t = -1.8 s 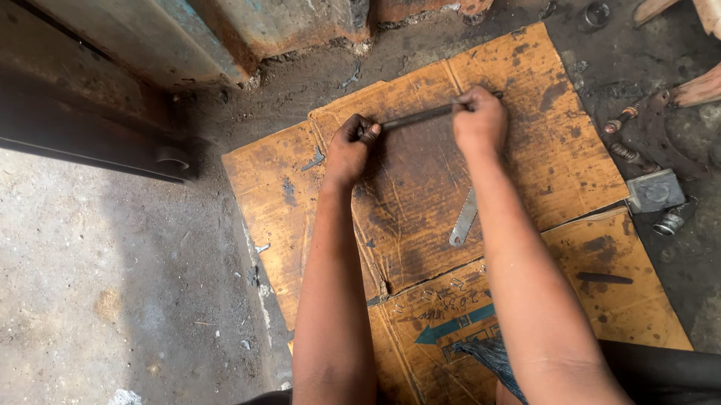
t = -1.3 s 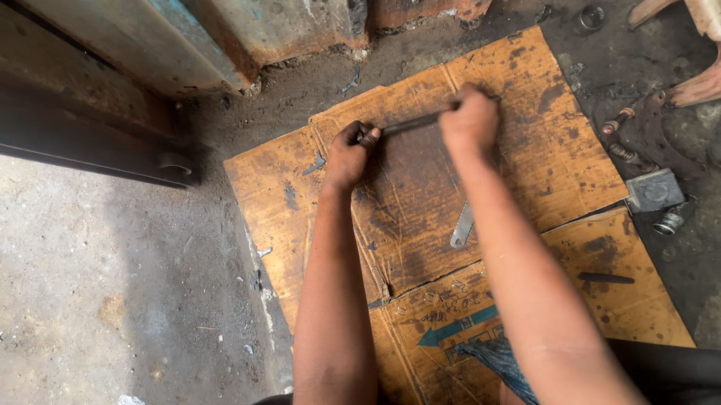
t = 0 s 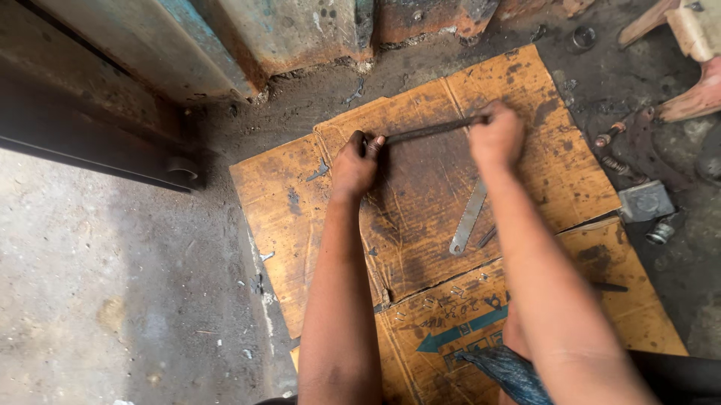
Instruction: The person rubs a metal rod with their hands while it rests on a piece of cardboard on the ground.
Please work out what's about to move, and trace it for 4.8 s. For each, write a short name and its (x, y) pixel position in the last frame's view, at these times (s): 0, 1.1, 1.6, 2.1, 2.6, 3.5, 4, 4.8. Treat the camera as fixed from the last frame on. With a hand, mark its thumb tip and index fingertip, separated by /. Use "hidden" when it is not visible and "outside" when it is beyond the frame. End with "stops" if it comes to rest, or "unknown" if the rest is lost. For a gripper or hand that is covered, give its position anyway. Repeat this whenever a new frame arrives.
right hand: (477, 122)/(472, 118) (477, 118)/(477, 115) (456, 127)/(453, 118) (399, 140)/(401, 134) (476, 120)/(476, 118) (415, 136)/(420, 128) (412, 140)/(412, 132) (468, 120)/(468, 116)

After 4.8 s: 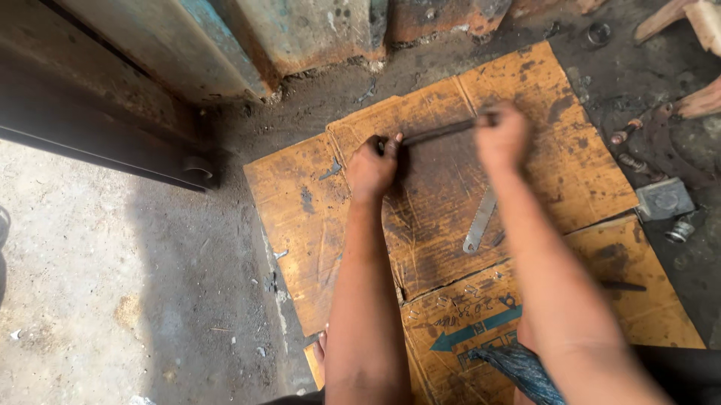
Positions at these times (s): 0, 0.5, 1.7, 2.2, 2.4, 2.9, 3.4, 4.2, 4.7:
left hand: (401, 135)/(385, 142) (399, 135)/(384, 142) (401, 141)/(384, 144) (403, 152)/(384, 146) (405, 151)/(385, 147) (407, 154)/(388, 148) (407, 152)/(387, 150) (406, 152)/(387, 145) (409, 147)/(386, 144)
right hand: (480, 116)/(480, 112) (426, 131)/(431, 128) (467, 127)/(464, 122) (485, 132)/(486, 128) (498, 121)/(501, 118) (495, 121)/(499, 118) (443, 136)/(449, 130) (439, 135)/(447, 131) (471, 127)/(478, 123)

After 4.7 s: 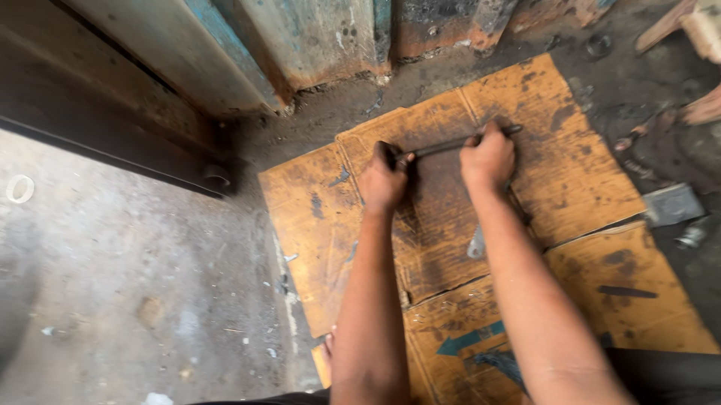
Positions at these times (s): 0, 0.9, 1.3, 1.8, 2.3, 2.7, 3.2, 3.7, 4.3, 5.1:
left hand: (413, 154)/(392, 152) (415, 149)/(395, 159) (411, 150)/(392, 155) (409, 141)/(391, 145) (412, 140)/(393, 146) (411, 142)/(393, 148) (412, 144)/(393, 150) (413, 139)/(392, 152) (392, 135)/(386, 145) (395, 131)/(382, 153)
right hand: (474, 135)/(481, 131) (479, 133)/(478, 132) (473, 140)/(476, 138) (451, 134)/(456, 130) (480, 124)/(482, 121) (434, 144)/(436, 140) (436, 138)/(437, 133) (467, 132)/(466, 127) stops

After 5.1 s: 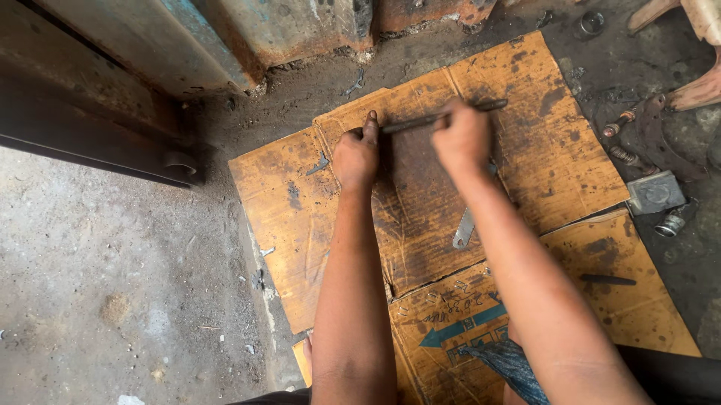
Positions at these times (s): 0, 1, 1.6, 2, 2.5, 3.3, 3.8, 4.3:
right hand: (449, 118)/(447, 114) (399, 131)/(405, 120) (414, 131)/(418, 122) (444, 120)/(450, 109) (457, 119)/(459, 113) (424, 128)/(424, 123) (413, 126)/(412, 121) (414, 132)/(413, 128)

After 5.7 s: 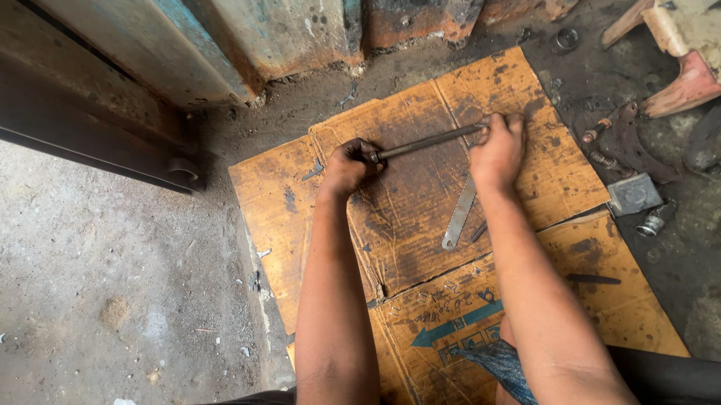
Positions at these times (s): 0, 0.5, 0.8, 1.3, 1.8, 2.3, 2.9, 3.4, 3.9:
right hand: (486, 132)/(487, 123) (409, 153)/(410, 141) (437, 140)/(433, 139) (431, 140)/(431, 133) (452, 132)/(462, 131) (384, 148)/(390, 149) (391, 149)/(395, 149) (408, 146)/(406, 144) (461, 127)/(460, 126)

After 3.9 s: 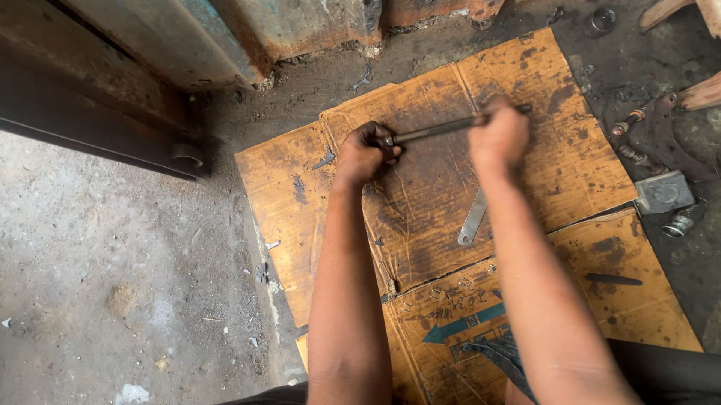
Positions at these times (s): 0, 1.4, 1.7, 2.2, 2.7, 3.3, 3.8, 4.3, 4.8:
right hand: (481, 116)/(479, 116) (486, 118)/(491, 121) (435, 134)/(447, 129) (473, 119)/(482, 118) (420, 137)/(426, 130) (398, 142)/(404, 132) (465, 122)/(475, 116) (447, 123)/(452, 120) (478, 115)/(481, 109)

